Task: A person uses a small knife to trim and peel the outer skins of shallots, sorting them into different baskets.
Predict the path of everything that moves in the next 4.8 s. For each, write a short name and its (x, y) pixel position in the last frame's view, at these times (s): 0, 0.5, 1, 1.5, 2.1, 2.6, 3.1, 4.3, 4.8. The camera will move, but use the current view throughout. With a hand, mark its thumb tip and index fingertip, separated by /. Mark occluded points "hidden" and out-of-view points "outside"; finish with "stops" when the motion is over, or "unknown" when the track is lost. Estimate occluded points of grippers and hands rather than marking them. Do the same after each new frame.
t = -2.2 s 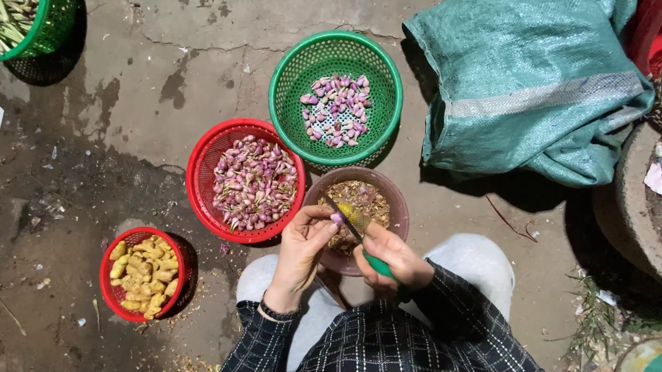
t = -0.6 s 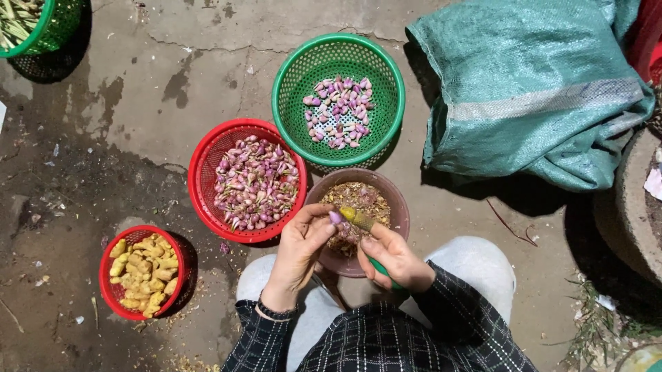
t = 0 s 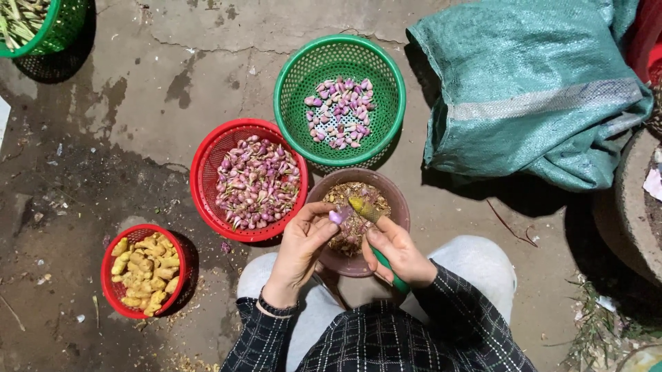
small knife with green handle: (370, 242) (352, 226) (358, 220) (384, 208) (371, 218) (371, 222) (366, 233) (363, 235) (363, 226)
small purple shallot: (335, 217) (347, 208) (338, 216) (338, 216) hidden hidden hidden hidden hidden
small purple shallot: hidden hidden hidden hidden hidden hidden (308, 200) (339, 219) (344, 215)
left hand: (336, 225)/(333, 205) (316, 207)/(343, 203) (334, 220)/(331, 200) (335, 218)/(338, 202) (274, 120)/(275, 112) (256, 165)/(257, 157) (305, 212)/(303, 189) (344, 226)/(334, 211) (350, 221)/(341, 206)
right hand: (375, 232)/(358, 220) (361, 235)/(356, 251) (363, 234)/(371, 245) (386, 217)/(377, 203) (372, 226)/(367, 233) (368, 233)/(363, 210) (367, 244)/(355, 205) (369, 241)/(355, 218) (370, 234)/(363, 209)

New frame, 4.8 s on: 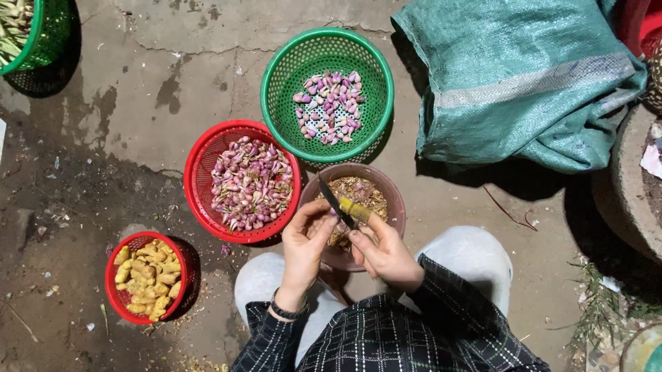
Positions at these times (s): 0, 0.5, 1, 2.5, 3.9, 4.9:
small knife with green handle: (352, 225) (378, 230) (357, 237) (362, 240) (365, 241) (360, 243)
right hand: (358, 233)/(350, 208) (378, 216)/(371, 191) (363, 233)/(348, 209) (366, 227)/(351, 215) (366, 227)/(354, 206) (368, 239)/(360, 240)

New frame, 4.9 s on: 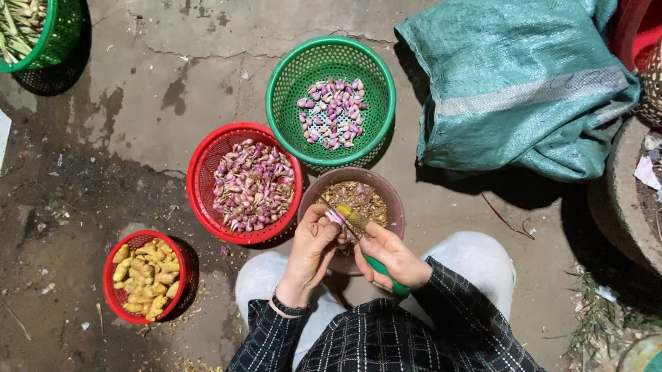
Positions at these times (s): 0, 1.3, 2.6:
small knife with green handle: (361, 244) (369, 233) (365, 243)
left hand: (337, 223)/(328, 209) (337, 222)/(335, 201) (340, 238)/(333, 221)
right hand: (369, 240)/(361, 240) (372, 226)/(361, 228) (368, 242)/(351, 237)

